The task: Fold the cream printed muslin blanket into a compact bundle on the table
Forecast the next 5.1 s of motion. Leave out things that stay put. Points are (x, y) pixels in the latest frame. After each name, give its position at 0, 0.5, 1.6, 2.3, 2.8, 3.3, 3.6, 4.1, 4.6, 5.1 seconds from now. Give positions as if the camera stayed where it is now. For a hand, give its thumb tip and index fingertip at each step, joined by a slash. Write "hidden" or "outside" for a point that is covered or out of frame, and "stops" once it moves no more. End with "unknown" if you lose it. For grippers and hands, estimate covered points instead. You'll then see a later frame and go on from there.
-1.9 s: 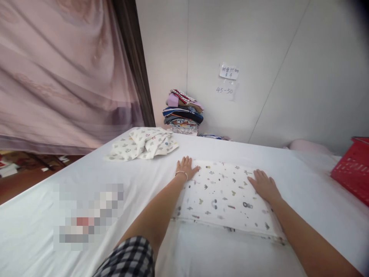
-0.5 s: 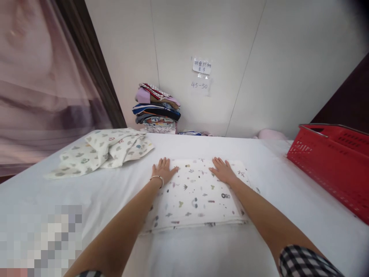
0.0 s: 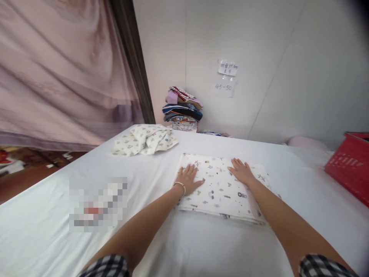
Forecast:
left hand: (203, 182)/(197, 169) (204, 182)/(198, 169) (180, 164)/(179, 166) (183, 160)/(179, 161) (184, 157)/(179, 160) (183, 154)/(180, 157) (184, 153)/(181, 155) (198, 172)/(193, 161) (199, 177)/(192, 165) (199, 177)/(193, 165)
right hand: (229, 167)/(231, 160) (255, 186)/(256, 177) (255, 189)/(253, 180) (255, 187)/(255, 178) (255, 188)/(254, 178) (254, 188)/(254, 177) (255, 186)/(256, 176) (253, 185)/(255, 175) (287, 177)/(284, 173) (285, 199)/(285, 207)

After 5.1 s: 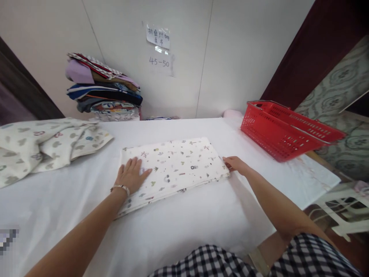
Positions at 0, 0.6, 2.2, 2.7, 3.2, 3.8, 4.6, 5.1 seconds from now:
cream printed muslin blanket: (172, 169) (171, 169) hidden (181, 175) (183, 175) (179, 178) (173, 181) (172, 183)
left hand: (149, 170)/(140, 160) (149, 170)/(140, 160) (114, 201)/(113, 195) (124, 213)/(117, 201) (123, 220)/(116, 205) (121, 224)/(118, 204) (120, 226)/(121, 203) (121, 226)/(121, 203)

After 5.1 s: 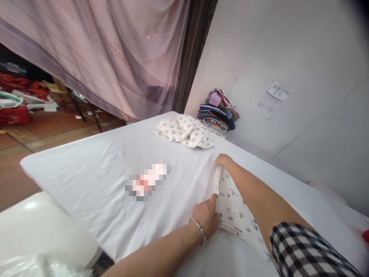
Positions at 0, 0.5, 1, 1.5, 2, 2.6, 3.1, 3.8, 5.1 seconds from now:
cream printed muslin blanket: (259, 219) (259, 219) (260, 220) (261, 217) (264, 217) (263, 213) (260, 212) (259, 212) (266, 215)
left hand: (214, 215)/(216, 197) (214, 215)/(217, 199) (214, 215)/(217, 194) (213, 213)/(217, 201) (214, 210)/(216, 198) (216, 206)/(215, 197) (216, 206)/(214, 197) (214, 206)/(213, 198) (216, 208)/(215, 198)

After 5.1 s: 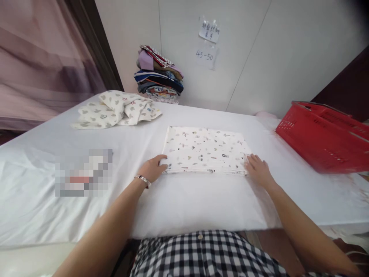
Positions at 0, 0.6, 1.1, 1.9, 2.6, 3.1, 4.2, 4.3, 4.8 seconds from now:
left hand: (166, 165)/(166, 158) (192, 172)/(192, 166) (194, 168)/(193, 166) (190, 168)/(191, 170) (191, 168)/(191, 168) (190, 171)/(189, 172) (188, 168)/(189, 167) stops
right hand: (246, 163)/(245, 157) (220, 172)/(215, 169) (220, 171)/(215, 168) (220, 172)/(214, 170) (221, 170)/(216, 168) (220, 172)/(215, 171) (256, 174)/(250, 171) (258, 174)/(251, 170) (257, 173)/(253, 171)

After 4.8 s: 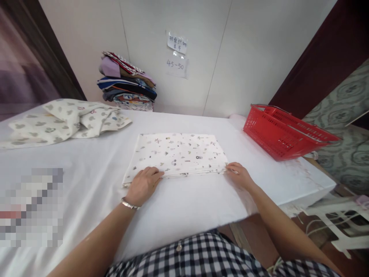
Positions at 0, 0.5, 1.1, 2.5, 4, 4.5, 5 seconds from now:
cream printed muslin blanket: (179, 155) (178, 155) (177, 155) (176, 153) (172, 148) stops
right hand: (228, 171)/(225, 169) (224, 169)/(219, 169) (227, 170)/(224, 173) (225, 167)/(231, 170) (208, 155)/(211, 148) (207, 150)/(212, 145) (202, 144)/(206, 139)

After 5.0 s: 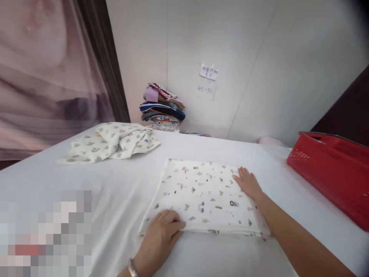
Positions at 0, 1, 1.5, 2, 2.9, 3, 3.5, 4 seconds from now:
cream printed muslin blanket: (206, 197) (206, 197) (219, 202) (219, 197) (217, 196) (218, 195) (214, 196) (208, 195)
left hand: (180, 230)/(184, 232) (161, 199)/(163, 200) (166, 169)/(164, 171) (165, 164)/(162, 168) (165, 159)/(162, 159) (165, 157)/(162, 157) (179, 165)/(176, 158) (165, 181)/(155, 177)
right hand: (234, 176)/(238, 169) (198, 199)/(198, 182) (186, 208)/(185, 191) (186, 208)/(184, 192) unknown

